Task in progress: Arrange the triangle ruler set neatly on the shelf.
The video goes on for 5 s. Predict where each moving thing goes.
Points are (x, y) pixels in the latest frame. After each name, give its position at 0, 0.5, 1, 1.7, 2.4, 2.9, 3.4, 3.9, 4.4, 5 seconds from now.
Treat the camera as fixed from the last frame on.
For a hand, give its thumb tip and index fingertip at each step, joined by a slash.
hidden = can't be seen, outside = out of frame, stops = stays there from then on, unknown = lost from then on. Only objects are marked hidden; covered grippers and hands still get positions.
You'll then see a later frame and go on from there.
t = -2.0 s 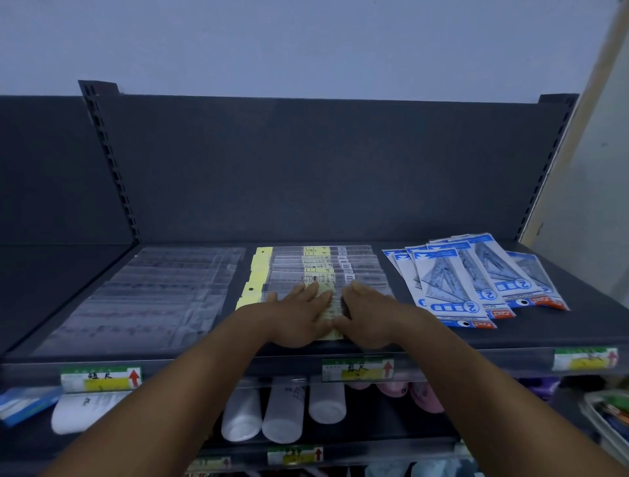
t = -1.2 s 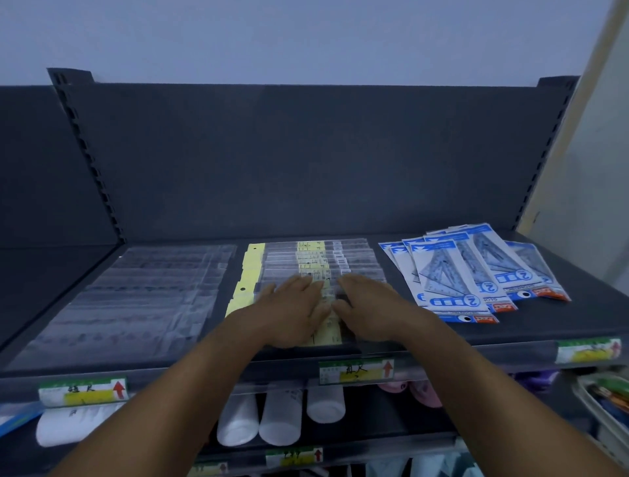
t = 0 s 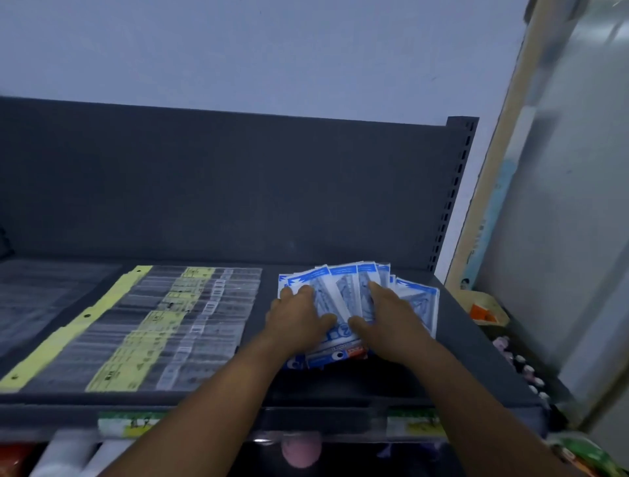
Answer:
stack of blue-and-white triangle ruler packs: (336, 310) (345, 308) (355, 308) (358, 311) (369, 300) (386, 278) (392, 279) (386, 287) (382, 336) (374, 336)
left hand: (335, 317)/(312, 296) (343, 301)/(325, 278) (361, 309)/(330, 265) (372, 318)/(349, 286) (360, 304)/(342, 270) (377, 286)/(366, 241) (383, 289)/(372, 234) (386, 301)/(386, 249) (381, 361)/(392, 298) (374, 356)/(376, 298)
right hand: (346, 315)/(369, 280) (347, 310)/(371, 287) (357, 305)/(381, 283) (356, 301)/(373, 286) (375, 292)/(389, 277) (391, 283)/(397, 268) (391, 291)/(395, 278) (394, 297)/(441, 280) (400, 343)/(449, 276) (403, 327)/(431, 275)

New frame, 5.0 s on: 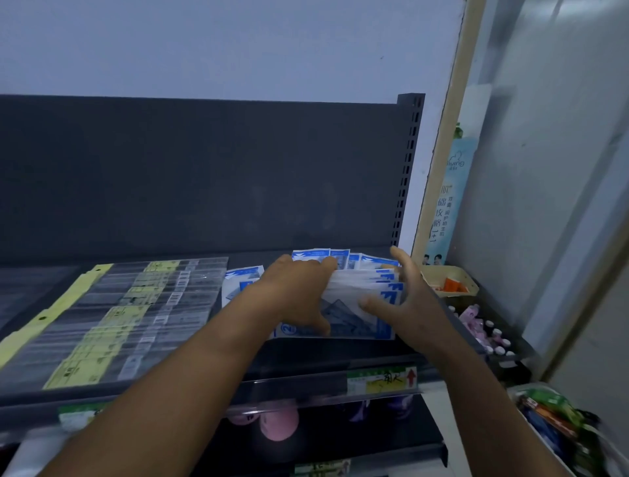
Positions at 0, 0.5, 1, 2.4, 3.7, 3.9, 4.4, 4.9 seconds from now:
stack of blue-and-white triangle ruler packs: (334, 307) (324, 306) (316, 308) (297, 320) (298, 312) (297, 315) (315, 316) (319, 318)
bunch of blue-and-white triangle ruler packs: (339, 261) (339, 261) (339, 261) (315, 286) (365, 281) (345, 270) (333, 269) (325, 264)
left hand: (334, 326)/(334, 272) (332, 304)/(335, 266) (335, 303)/(334, 280) (300, 310)/(301, 282) (310, 306)/(312, 262) (313, 308)/(317, 283) (337, 309)/(333, 288) (339, 315)/(338, 292)
right hand: (358, 295)/(383, 246) (381, 263)/(377, 258) (371, 262)/(360, 273) (267, 283)/(251, 262) (318, 263)/(311, 273) (381, 301)/(340, 275) (356, 310)/(325, 280) (308, 288)/(290, 269)

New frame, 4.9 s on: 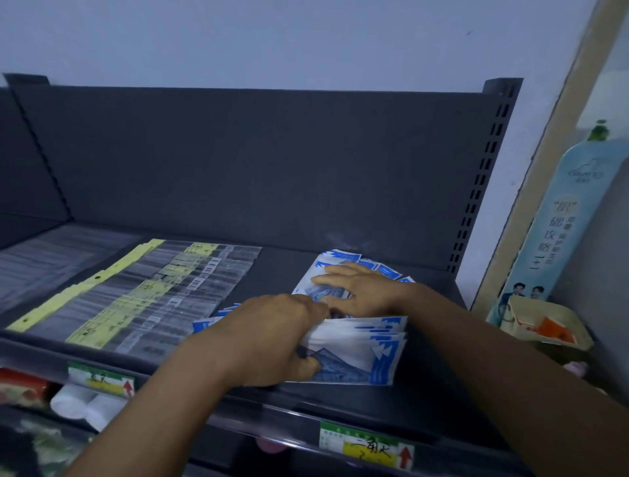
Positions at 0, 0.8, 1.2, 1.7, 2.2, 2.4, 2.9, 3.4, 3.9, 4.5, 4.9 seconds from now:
stack of blue-and-white triangle ruler packs: (305, 347) (329, 251) (345, 252) (333, 249) (335, 248) (333, 247) (338, 263) stops
bunch of blue-and-white triangle ruler packs: (349, 280) (385, 340) (384, 342) (384, 342) (370, 337) (364, 336) (371, 335) (367, 335) (362, 332) (357, 340) (350, 332)
left hand: (328, 351)/(338, 321) (330, 258)/(328, 244) (346, 262)/(349, 250) (333, 249)/(341, 234) (347, 255)/(349, 227) (346, 256)/(351, 216) (370, 345)/(357, 305) (361, 364)/(355, 289) (350, 360)/(355, 277) (349, 345)/(347, 283) (348, 329)/(347, 319)
right hand: (320, 304)/(310, 278) (388, 285)/(376, 258) (369, 263)/(388, 227) (365, 266)/(384, 245) (363, 295)/(388, 277) (360, 296)/(385, 286) (385, 302)/(395, 287) (397, 350)/(435, 297) (392, 351)/(427, 284) (377, 334)/(412, 279) (368, 340)/(407, 282)

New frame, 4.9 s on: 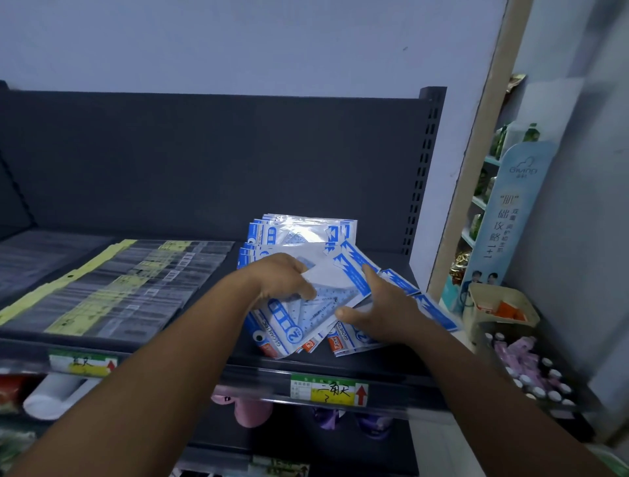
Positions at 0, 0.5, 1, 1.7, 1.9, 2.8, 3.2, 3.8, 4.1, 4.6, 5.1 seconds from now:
bunch of blue-and-white triangle ruler packs: (314, 302) (291, 279) (362, 304) (367, 324) (366, 324) (362, 319) (346, 294) (349, 311) (346, 311) (330, 307) (333, 306)
left hand: (314, 301)/(312, 293) (285, 276)/(282, 271) (368, 300)/(363, 290) (382, 319)/(370, 281) (382, 316)/(361, 277) (387, 322)/(360, 260) (367, 304)/(371, 233) (361, 331)/(386, 258) (342, 322)/(358, 279) (315, 315)/(330, 285) (322, 304)/(345, 252)
right hand: (331, 308)/(364, 260) (332, 320)/(369, 258) (424, 263)/(419, 258) (386, 300)/(408, 269) (393, 296)/(416, 267) (385, 300)/(406, 257) (374, 289)/(403, 240) (383, 326)/(395, 283) (382, 331)/(394, 279) (398, 318)/(394, 287) (378, 286)/(371, 285)

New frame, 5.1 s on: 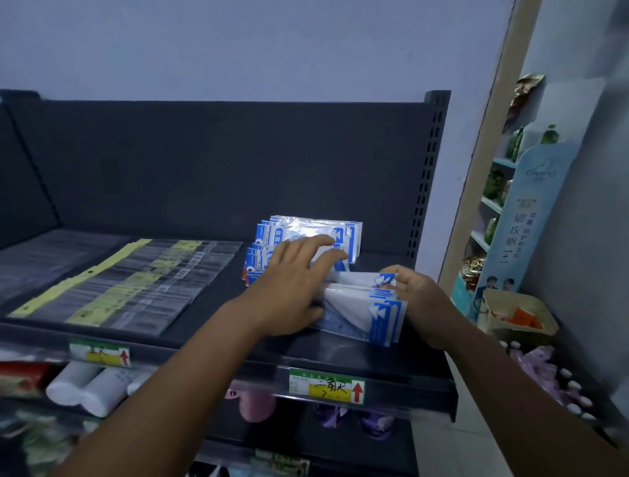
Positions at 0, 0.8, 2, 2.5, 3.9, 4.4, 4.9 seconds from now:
stack of blue-and-white triangle ruler packs: (307, 238) (307, 238) (314, 242) (314, 242) (311, 258) (309, 253) (316, 253)
bunch of blue-and-white triangle ruler packs: (332, 305) (311, 283) hidden hidden hidden hidden hidden
left hand: (322, 303)/(345, 253) (274, 284)/(268, 259) (293, 261)/(273, 216) (293, 263)/(289, 227) (289, 281)/(282, 230) (299, 266)/(287, 202) (316, 275)/(328, 228)
right hand: (378, 287)/(371, 286) (344, 294)/(345, 276) (330, 262)/(357, 238) (326, 263)/(351, 238) (331, 287)/(355, 239) (334, 280)/(354, 238) (337, 279)/(359, 234)

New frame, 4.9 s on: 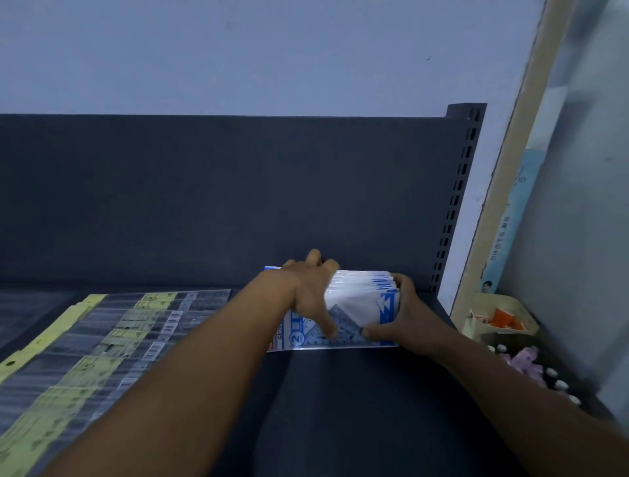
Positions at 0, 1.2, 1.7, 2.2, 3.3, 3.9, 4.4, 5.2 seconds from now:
stack of blue-and-white triangle ruler packs: (336, 309) (334, 318) (332, 333) (336, 345) (335, 376) (333, 389) (332, 392) (334, 383)
left hand: (339, 339)/(341, 270) (335, 335)/(330, 270) (326, 300)/(321, 274) (330, 311)/(329, 286) (336, 373)/(334, 332) (351, 432)/(325, 346) (348, 460)/(297, 345) (342, 396)/(327, 342)
right hand: (362, 338)/(380, 276) (326, 339)/(331, 288) (333, 294)/(339, 274) (340, 307)/(340, 288) (345, 360)/(341, 328) (348, 406)/(387, 328) (347, 439)/(389, 352) (339, 374)/(348, 354)

